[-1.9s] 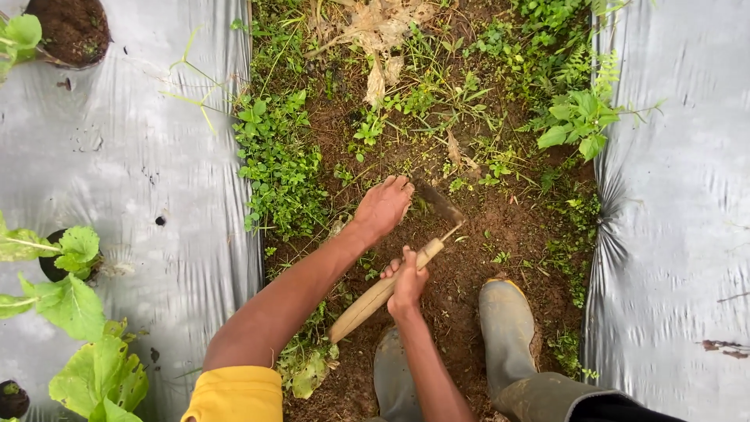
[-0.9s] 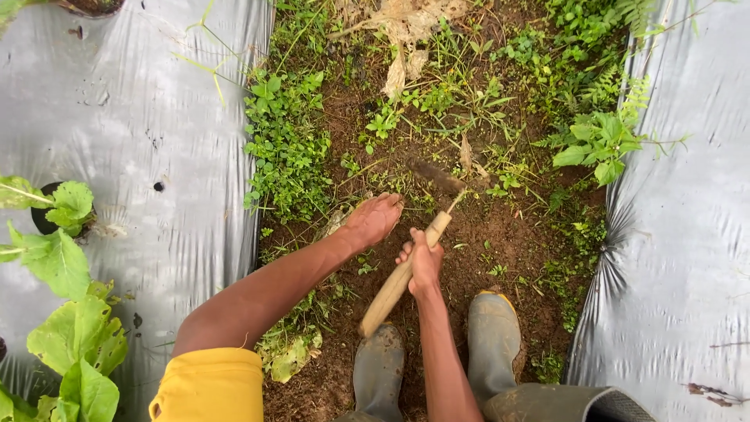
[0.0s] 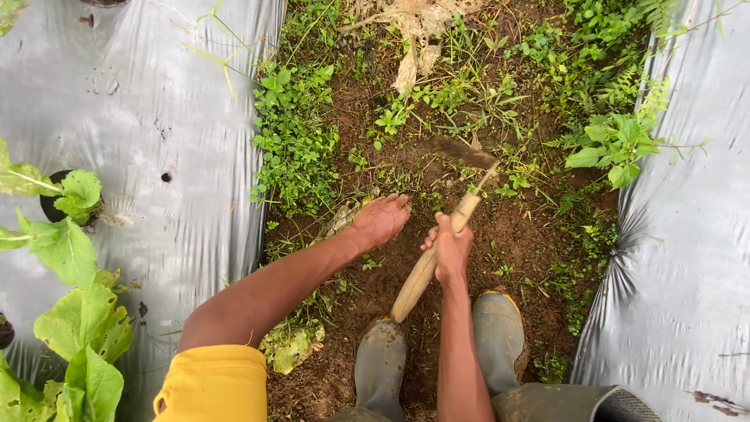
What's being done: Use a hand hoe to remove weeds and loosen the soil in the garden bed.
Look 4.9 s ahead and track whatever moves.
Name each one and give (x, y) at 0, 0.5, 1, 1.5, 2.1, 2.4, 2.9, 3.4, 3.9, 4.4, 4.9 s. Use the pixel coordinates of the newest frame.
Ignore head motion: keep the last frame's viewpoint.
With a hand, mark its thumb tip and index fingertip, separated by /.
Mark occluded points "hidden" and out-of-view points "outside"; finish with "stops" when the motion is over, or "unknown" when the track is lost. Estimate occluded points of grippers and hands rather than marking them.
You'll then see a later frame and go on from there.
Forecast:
wooden-handled hand hoe: (456, 219) (455, 231) (451, 254) (482, 253) (461, 260) (431, 258) (439, 244) (455, 242) (451, 237) (429, 254) (453, 255)
left hand: (402, 216)/(402, 217) (406, 220)/(399, 211) (424, 207)/(417, 198) (420, 197)/(424, 180) (389, 203)/(387, 184) (384, 205)/(387, 195) (379, 209)/(383, 194) (382, 213)/(385, 202) (384, 212)/(379, 205) (411, 213)/(415, 180) (398, 210)/(397, 206)
right hand: (438, 214)/(436, 221) (434, 229)/(432, 237) (433, 263)/(434, 270) (460, 256)/(460, 263) (446, 243)/(442, 253) (415, 245)/(413, 253) (419, 235)/(418, 241) (434, 230)/(433, 238) (429, 237)/(428, 243) (409, 245)/(407, 251) (434, 239)/(431, 244)

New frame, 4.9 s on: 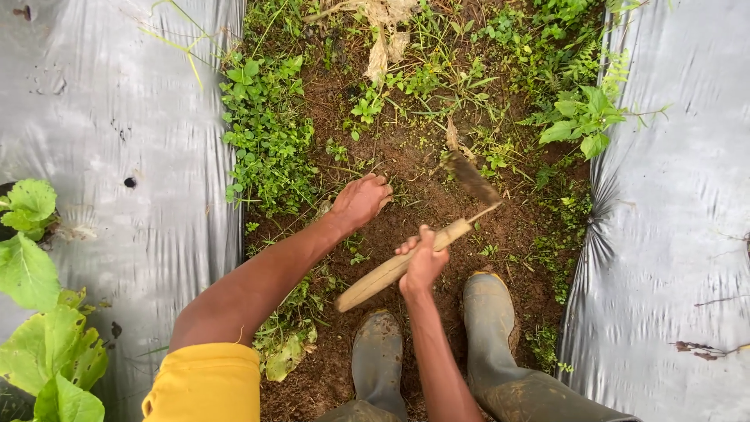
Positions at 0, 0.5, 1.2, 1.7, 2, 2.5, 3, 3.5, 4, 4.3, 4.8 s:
wooden-handled hand hoe: (443, 238) (427, 240) (423, 235) (402, 241) (426, 236) (456, 228) (406, 251) (434, 255) (425, 256) (375, 270) (400, 251)
left hand: (382, 200)/(380, 197) (368, 202)/(368, 198) (359, 206)/(369, 199) (396, 197)/(391, 160) (400, 198)/(391, 186) (362, 201)/(364, 187) (393, 202)/(381, 168) (372, 198)/(371, 188) (355, 212)/(359, 209) (347, 208)/(344, 217) (360, 204)/(357, 190)
right hand: (423, 224)/(420, 229) (407, 228)/(406, 235) (401, 234)/(403, 241) (385, 249)/(387, 254) (408, 246)/(410, 250) (433, 221)/(432, 226) (383, 251)/(387, 259) (411, 244)/(410, 250) (401, 244)/(400, 250) (354, 268)/(355, 274) (379, 251)/(382, 257)

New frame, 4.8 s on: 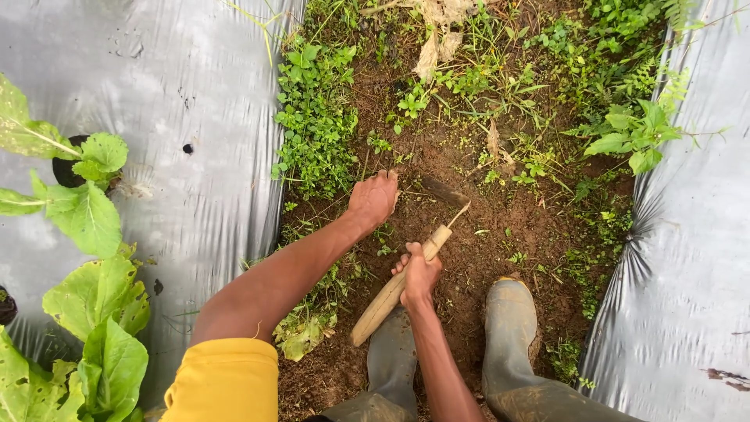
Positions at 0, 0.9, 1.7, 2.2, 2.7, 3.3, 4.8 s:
wooden-handled hand hoe: (430, 247) (424, 243) (395, 258) (396, 261) (387, 273) (368, 284) (388, 252)
left hand: (391, 199)/(390, 185) (379, 195)/(380, 201) (374, 197)/(374, 205) (362, 204)/(362, 217) (344, 207)/(344, 218) (338, 205)/(332, 203) (340, 221)/(334, 213)
right hand: (409, 245)/(412, 251) (403, 240)/(404, 246) (378, 255)/(376, 261) (376, 261)/(377, 269) (368, 272)/(367, 277) (350, 288)/(349, 294) (381, 271)/(382, 272)

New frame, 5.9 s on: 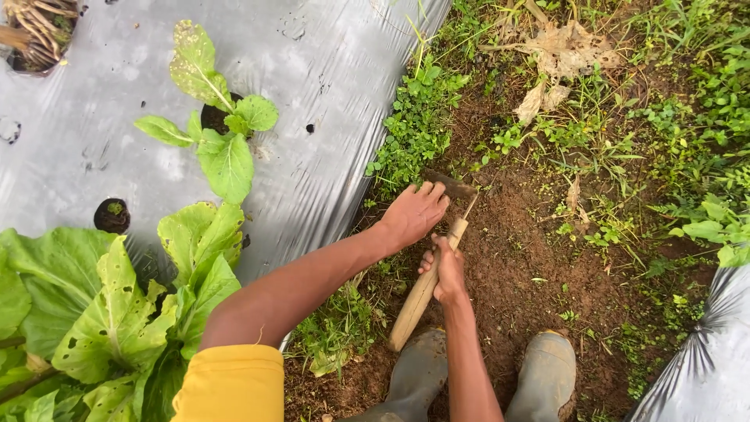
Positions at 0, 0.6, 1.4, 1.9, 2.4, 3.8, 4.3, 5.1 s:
wooden-handled hand hoe: (450, 241) (482, 254) (477, 228) (464, 234) (463, 233) (437, 224) (427, 227) (450, 225)
left hand: (425, 216)/(441, 201) (415, 200)/(412, 203) (398, 197)/(404, 194) (395, 208)/(401, 203) (394, 204)/(400, 198) (391, 195)/(393, 189) (389, 194)/(390, 193) (392, 203)/(394, 197)
right hand: (433, 236)/(436, 247) (463, 245)/(463, 256) (462, 216)/(457, 230) (445, 221)/(442, 235) (441, 222)/(441, 235) (421, 227)/(419, 234) (412, 232)/(411, 244) (431, 220)/(428, 227)

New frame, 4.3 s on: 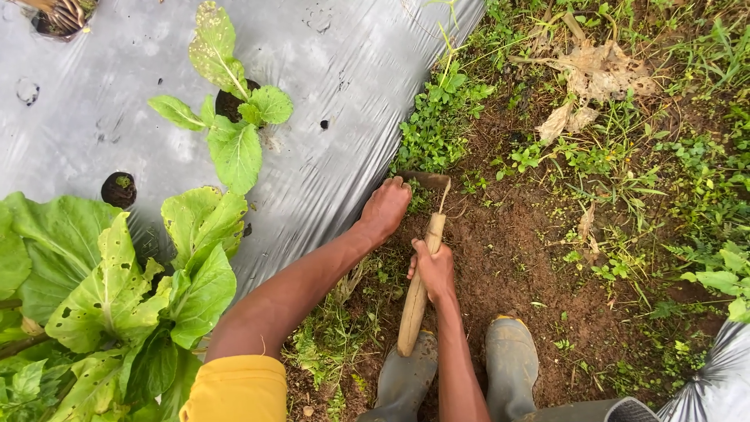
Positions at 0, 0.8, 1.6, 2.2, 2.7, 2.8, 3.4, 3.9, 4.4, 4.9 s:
wooden-handled hand hoe: (432, 239) (457, 240) (469, 252) (464, 261) (478, 256) (475, 255) (491, 250) (487, 253) (466, 245) (457, 240)
left hand: (399, 199)/(400, 198) (401, 208)/(404, 202) (390, 205)/(393, 207) (413, 220)/(423, 206) (408, 209)/(410, 206) (415, 209)/(419, 205) (417, 213)/(417, 209) (401, 207)/(405, 192) (406, 214)/(393, 183) (407, 214)/(398, 199)
right hand: (417, 242)/(414, 254) (437, 232)/(434, 238) (442, 241)/(442, 251) (441, 249)/(443, 257) (454, 245)/(456, 255) (452, 245)/(454, 254) (466, 242)/(469, 251) (463, 243)/(464, 251) (444, 237)/(442, 248) (433, 235)/(433, 243)

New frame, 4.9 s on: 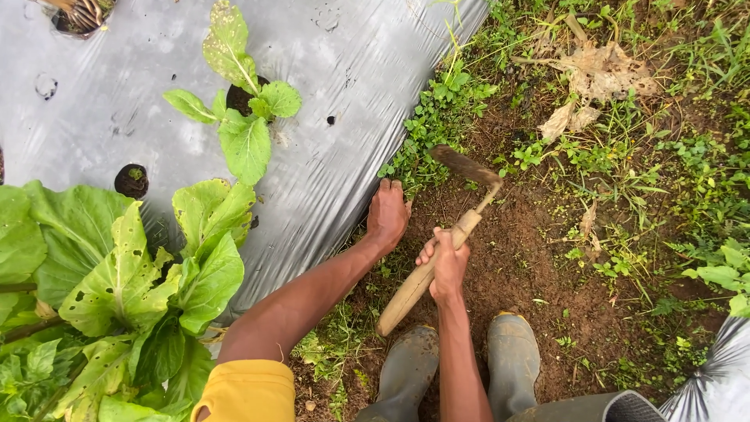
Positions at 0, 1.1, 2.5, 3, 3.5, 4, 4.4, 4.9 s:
wooden-handled hand hoe: (458, 233) (444, 249) (495, 251) (464, 253) (461, 250) (449, 255) (465, 251) (437, 268)
left hand: (409, 209)/(400, 195) (407, 214)/(407, 200) (354, 276)/(358, 264) (419, 226)/(415, 194) (399, 227)/(401, 233) (396, 236)/(392, 246) (399, 256)/(402, 260) (418, 232)/(422, 216)
right hand: (435, 228)/(435, 237) (424, 247)/(423, 252) (471, 252)/(474, 259) (444, 255)/(444, 261) (444, 254)/(444, 260) (430, 256)/(432, 264) (447, 249)/(446, 254) (418, 275)/(419, 280)

